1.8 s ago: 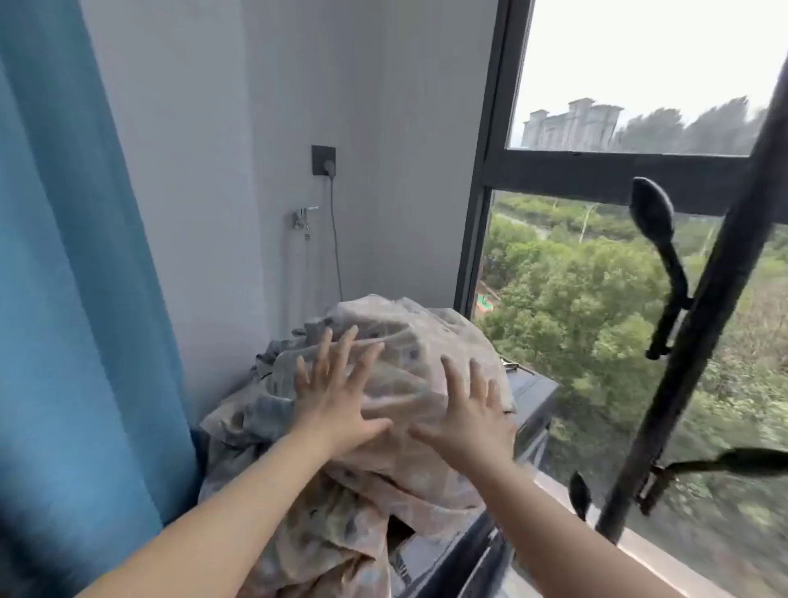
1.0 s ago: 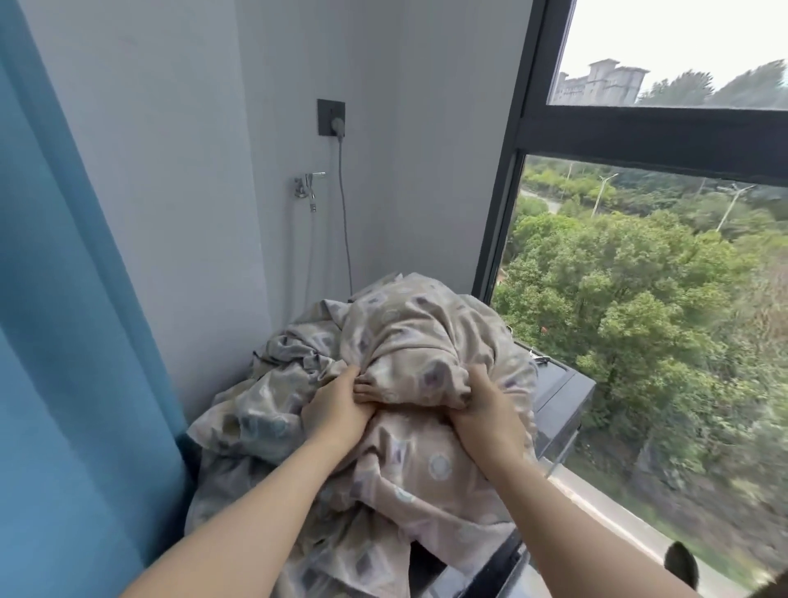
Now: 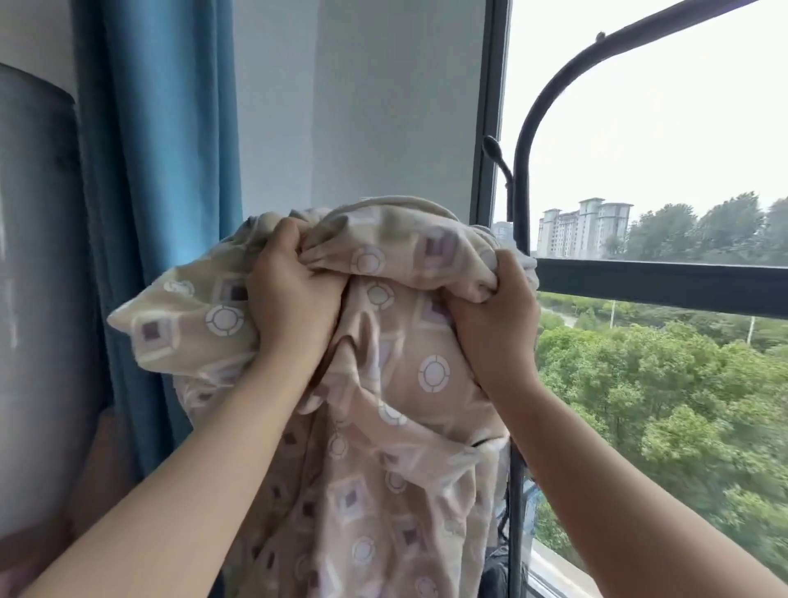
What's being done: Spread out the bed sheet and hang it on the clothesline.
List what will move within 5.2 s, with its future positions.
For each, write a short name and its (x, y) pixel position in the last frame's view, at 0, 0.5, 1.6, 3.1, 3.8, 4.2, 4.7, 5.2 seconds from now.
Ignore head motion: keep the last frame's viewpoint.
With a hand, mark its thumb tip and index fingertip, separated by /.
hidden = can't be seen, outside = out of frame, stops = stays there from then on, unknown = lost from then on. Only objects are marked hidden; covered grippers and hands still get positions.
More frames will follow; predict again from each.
beige patterned bed sheet: (369, 388) (439, 434) (316, 474) outside outside outside outside outside
left hand: (343, 232)/(326, 252) (452, 240)/(418, 266) (310, 320)/(286, 336) outside outside outside outside outside
right hand: (444, 279)/(472, 284) (538, 304)/(574, 297) (375, 354)/(400, 353) unknown

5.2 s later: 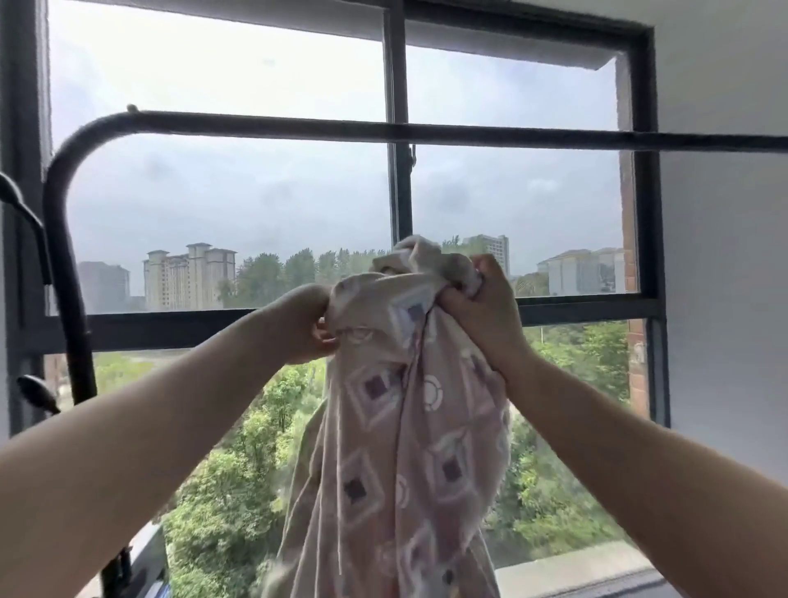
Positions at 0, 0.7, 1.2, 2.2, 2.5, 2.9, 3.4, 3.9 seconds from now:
beige patterned bed sheet: (400, 432) (407, 424) (415, 388) (428, 392) (453, 386) (454, 380) (448, 418) (436, 383)
left hand: (358, 308)/(357, 310) (357, 261)/(364, 264) (329, 235)/(333, 260) (369, 283)/(392, 302) (426, 321)/(443, 334) (333, 238)/(345, 251) (458, 302)/(460, 306) (354, 235)/(369, 235)
right hand: (434, 283)/(456, 276) (376, 307)/(374, 288) (495, 228)/(493, 218) (447, 214)/(456, 193) (427, 214)/(440, 203) (473, 252)/(490, 233) (456, 271)/(454, 248) (479, 302)/(486, 302)

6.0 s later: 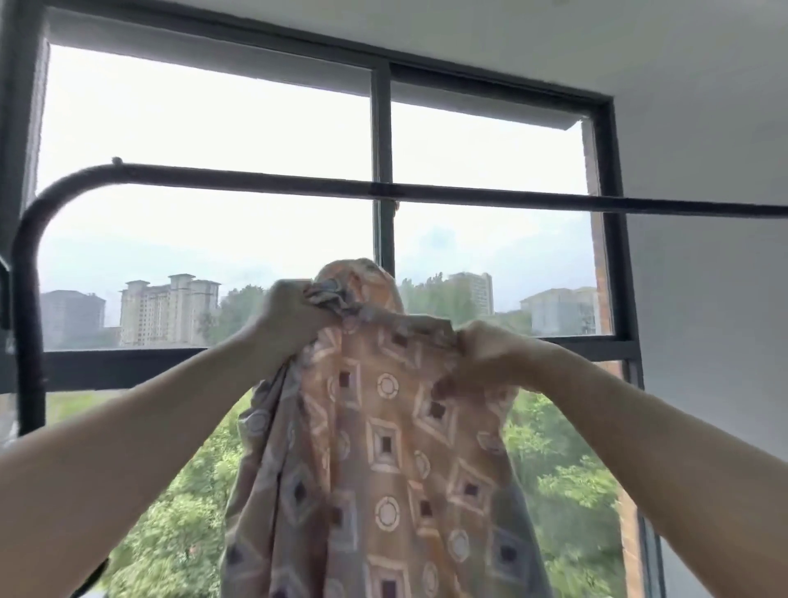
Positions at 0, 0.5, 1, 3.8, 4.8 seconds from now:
beige patterned bed sheet: (382, 450) (405, 425) (392, 447) (369, 439) (383, 403)
right hand: (430, 398)/(434, 386) (475, 272)/(472, 290) (402, 376)/(407, 371) (384, 290)/(382, 303) (463, 240)/(456, 258)

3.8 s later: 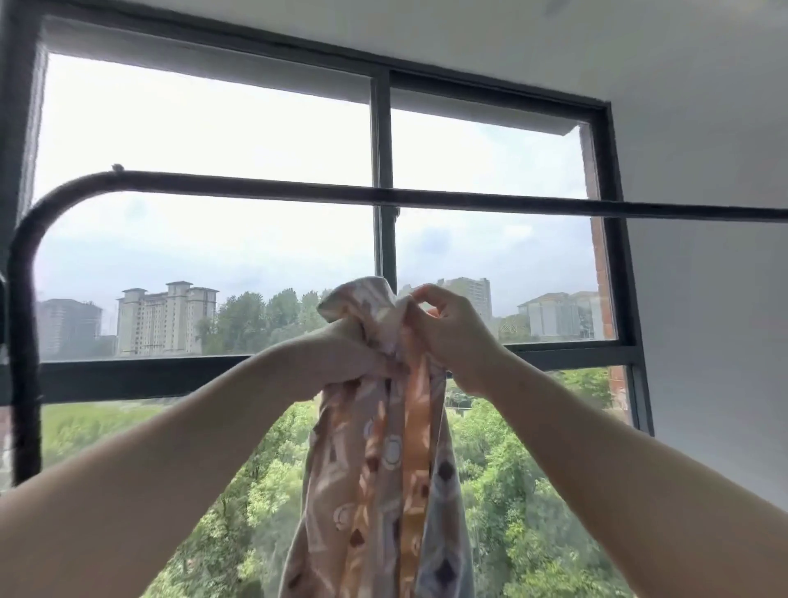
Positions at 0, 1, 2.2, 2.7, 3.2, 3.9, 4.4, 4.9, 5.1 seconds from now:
beige patterned bed sheet: (382, 456) (395, 416) (388, 449) (378, 448) (383, 441) (363, 443) (374, 439) (387, 429) (390, 429)
left hand: (394, 354)/(393, 345) (335, 260)/(331, 272) unknown
right hand: (395, 299)/(393, 312) (474, 246)/(467, 265) (401, 413)/(414, 406) (444, 418)/(435, 436) (414, 296)/(425, 318) (387, 393)/(391, 391) (463, 369)/(465, 380) (388, 316)/(410, 341) (387, 329)/(401, 336)

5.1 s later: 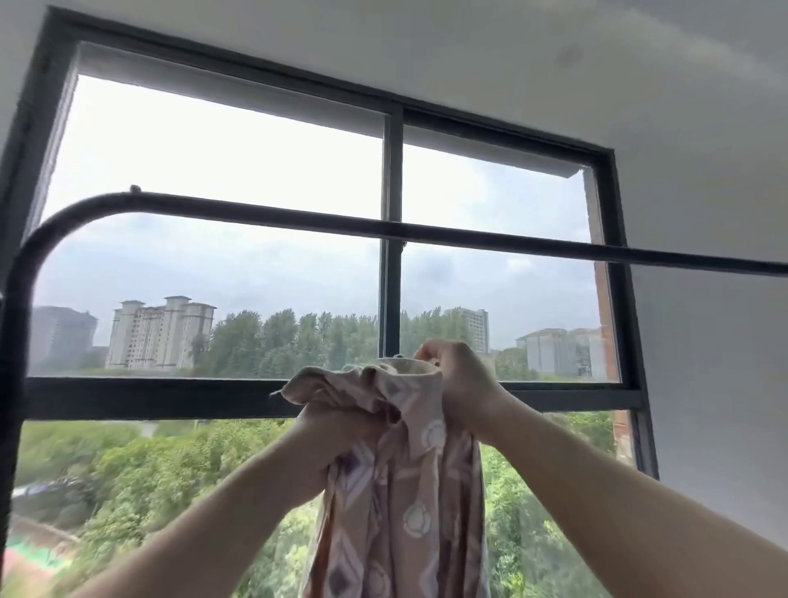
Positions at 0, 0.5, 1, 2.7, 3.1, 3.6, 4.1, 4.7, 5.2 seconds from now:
beige patterned bed sheet: (396, 481) (353, 474) (400, 482) (391, 474) (364, 486) (358, 501) outside outside outside
left hand: (396, 444)/(394, 427) (352, 392)/(348, 382) (344, 425)/(354, 410) (358, 444)/(373, 437) (358, 429)/(362, 414) (310, 415)/(307, 404) (333, 575)/(354, 534) (357, 490)/(354, 447) (315, 493)/(318, 441)
right hand: (397, 367)/(412, 377) (401, 540)/(395, 545) (439, 353)/(465, 374) (401, 346)/(394, 366) (416, 458)/(424, 451) (458, 413)/(450, 423) (400, 429)/(407, 447) (423, 574)/(432, 573) (505, 446)/(491, 452)

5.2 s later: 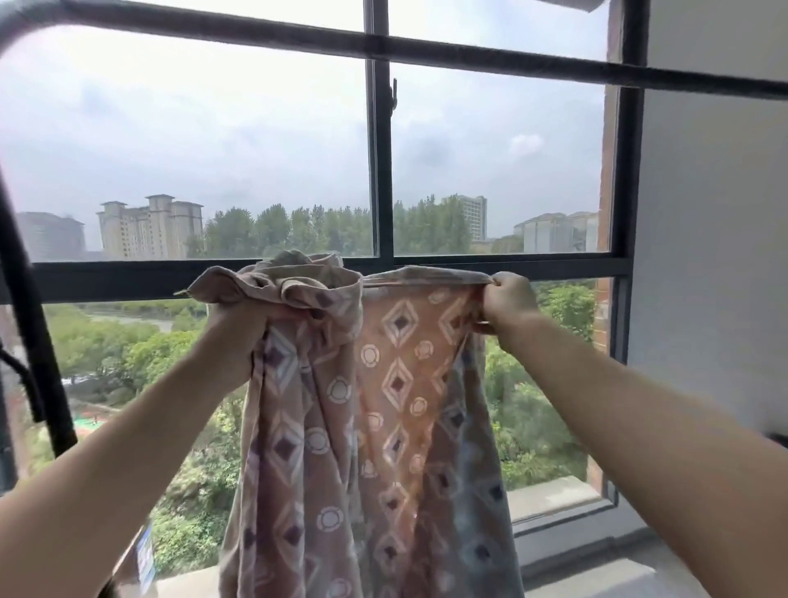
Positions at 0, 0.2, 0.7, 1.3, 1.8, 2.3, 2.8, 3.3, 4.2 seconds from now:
beige patterned bed sheet: (363, 438) (386, 412) (395, 454) (375, 451) (376, 466) (355, 452) (373, 440) (365, 462) (337, 473)
left hand: (315, 314)/(313, 275) (331, 318)/(337, 297) (392, 345)/(389, 360) (341, 339)/(357, 327) (366, 358)/(368, 348) (319, 326)/(325, 323) (324, 358)/(328, 345) (329, 359)/(333, 339) (332, 359)/(334, 355)
right hand: (488, 285)/(475, 288) (443, 257)/(440, 267) (375, 289)/(381, 298) (420, 333)/(431, 351) (393, 342)/(406, 340) (467, 372)/(456, 378) (397, 269)/(419, 296) (379, 357)/(389, 362) (396, 385)/(398, 389)

